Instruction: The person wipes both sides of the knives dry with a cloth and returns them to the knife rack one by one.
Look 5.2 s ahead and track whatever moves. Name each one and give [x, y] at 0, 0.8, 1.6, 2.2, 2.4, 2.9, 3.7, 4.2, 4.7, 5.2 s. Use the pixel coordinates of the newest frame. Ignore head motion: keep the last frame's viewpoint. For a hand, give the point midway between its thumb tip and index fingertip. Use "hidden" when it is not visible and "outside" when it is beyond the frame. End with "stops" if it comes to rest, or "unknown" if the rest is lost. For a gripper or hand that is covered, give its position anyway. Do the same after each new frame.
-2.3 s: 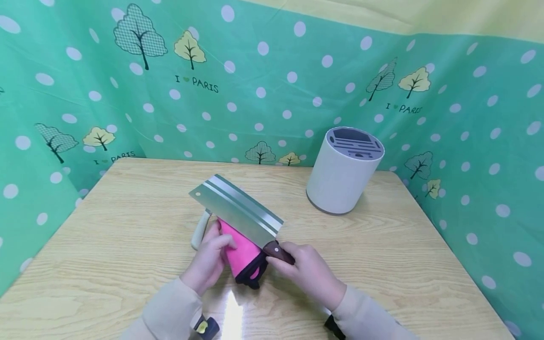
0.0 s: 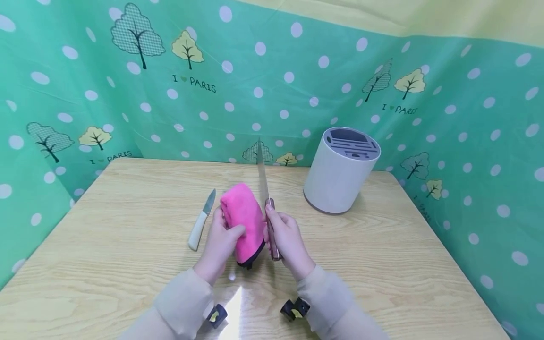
cleaver with brown wooden handle: [264, 187] [264, 183] [270, 180] [274, 176] [275, 177] [276, 178] [272, 181] [270, 181] [270, 182] [275, 181]
pink cloth with black trim: [244, 223] [254, 218] [259, 227] [265, 241] [266, 246] [266, 251] [263, 238] [260, 229] [259, 225] [265, 236]
left hand: [235, 219] [248, 210] [255, 223] [260, 237] [262, 243] [262, 247] [258, 235] [255, 224] [255, 223] [259, 233]
right hand: [260, 214] [260, 214] [268, 212] [274, 207] [274, 206] [273, 202] [270, 212] [271, 218] [270, 220] [275, 217]

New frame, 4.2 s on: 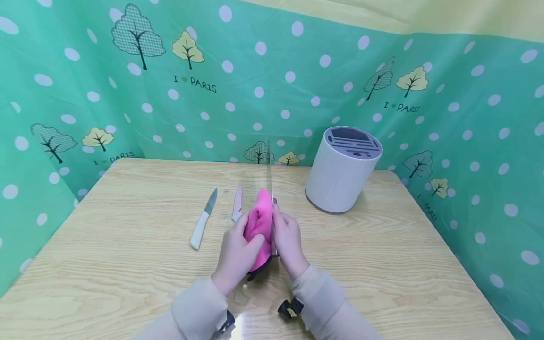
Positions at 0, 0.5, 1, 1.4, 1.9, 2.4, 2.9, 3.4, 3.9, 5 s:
cleaver with brown wooden handle: [270, 180] [271, 182] [275, 180] [277, 181] [280, 181] [284, 182] [274, 186] [271, 192] [271, 191] [269, 187]
pink cloth with black trim: [260, 229] [259, 225] [265, 236] [266, 252] [266, 260] [268, 258] [256, 243] [244, 232] [241, 231] [238, 233]
left hand: [255, 224] [255, 223] [259, 233] [262, 245] [258, 253] [256, 252] [242, 241] [228, 231] [224, 230] [222, 232]

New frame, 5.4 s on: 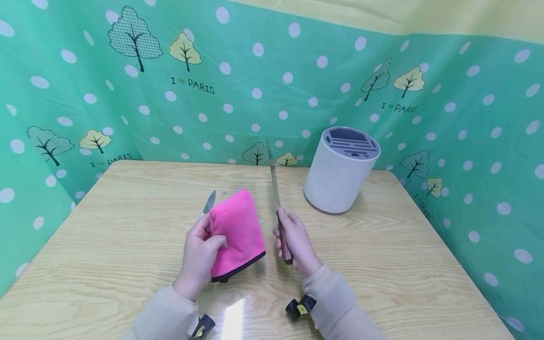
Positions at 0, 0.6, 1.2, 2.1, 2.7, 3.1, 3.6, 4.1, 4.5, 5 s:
cleaver with brown wooden handle: [275, 186] [275, 185] [269, 186] [281, 181] [285, 179] [287, 179] [284, 179] [281, 180] [276, 182] [274, 184]
pink cloth with black trim: [237, 234] [247, 230] [257, 231] [264, 245] [266, 261] [266, 265] [266, 265] [264, 255] [258, 246] [255, 242]
left hand: [221, 234] [237, 221] [251, 224] [258, 236] [261, 251] [262, 254] [262, 253] [257, 243] [252, 235] [250, 230]
right hand: [275, 214] [267, 214] [264, 216] [271, 212] [276, 208] [277, 207] [275, 209] [272, 210] [268, 213] [264, 214]

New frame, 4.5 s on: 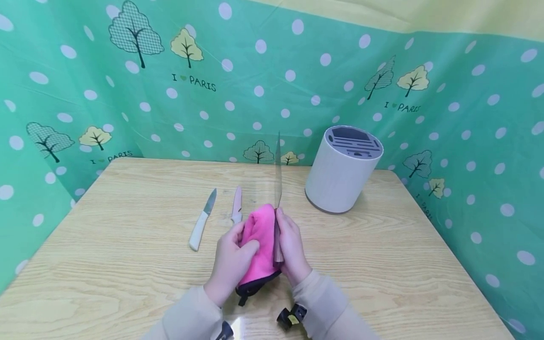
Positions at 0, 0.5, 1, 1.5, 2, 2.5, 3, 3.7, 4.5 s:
cleaver with brown wooden handle: [278, 181] [276, 183] [281, 179] [282, 177] [287, 165] [292, 153] [299, 141] [332, 116] [370, 111]
pink cloth with black trim: [259, 246] [256, 242] [263, 249] [266, 260] [270, 268] [270, 276] [268, 276] [251, 269] [223, 258]
left hand: [253, 235] [252, 229] [257, 239] [258, 248] [261, 257] [262, 264] [259, 264] [241, 256] [213, 244]
right hand: [269, 213] [266, 214] [274, 210] [276, 205] [286, 200] [297, 187] [312, 176] [353, 155] [408, 133]

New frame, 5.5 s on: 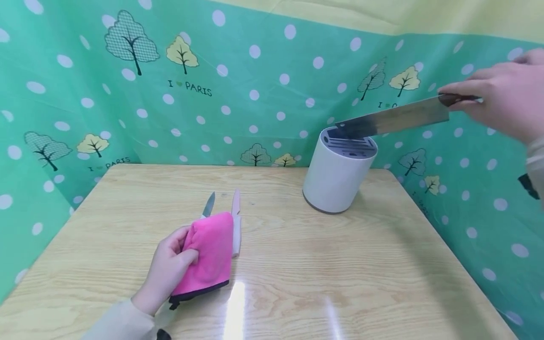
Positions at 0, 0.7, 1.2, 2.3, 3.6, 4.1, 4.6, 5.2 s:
cleaver with brown wooden handle: [404, 116] [389, 106] [373, 109] [344, 131] [346, 133] [342, 136] stops
pink cloth with black trim: [206, 255] [202, 253] [200, 253] [200, 253] [198, 247] [193, 240] stops
left hand: [195, 244] [190, 243] [189, 245] [187, 245] [183, 240] [178, 230] [174, 230] [174, 228]
right hand: [457, 94] [417, 73] [397, 80] [350, 128] [327, 133] [295, 148] [260, 189] [236, 219]

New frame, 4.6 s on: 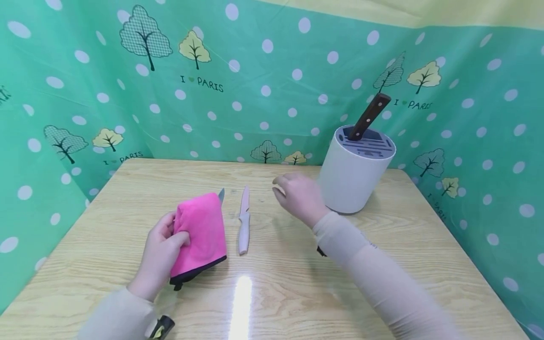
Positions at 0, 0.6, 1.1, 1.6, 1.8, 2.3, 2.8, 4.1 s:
pink cloth with black trim: [200, 236] [201, 236] [202, 236] [205, 236] [206, 237] [207, 237] [210, 233] [233, 191]
small knife with pale pink blade: [244, 217] [244, 217] [244, 218] [249, 217] [251, 214] [258, 208] [262, 211] [274, 237]
left hand: [182, 226] [183, 225] [186, 224] [191, 224] [193, 224] [195, 224] [201, 220] [221, 196]
right hand: [270, 187] [245, 218] [238, 229] [247, 228] [250, 226] [257, 215] [266, 221] [283, 249]

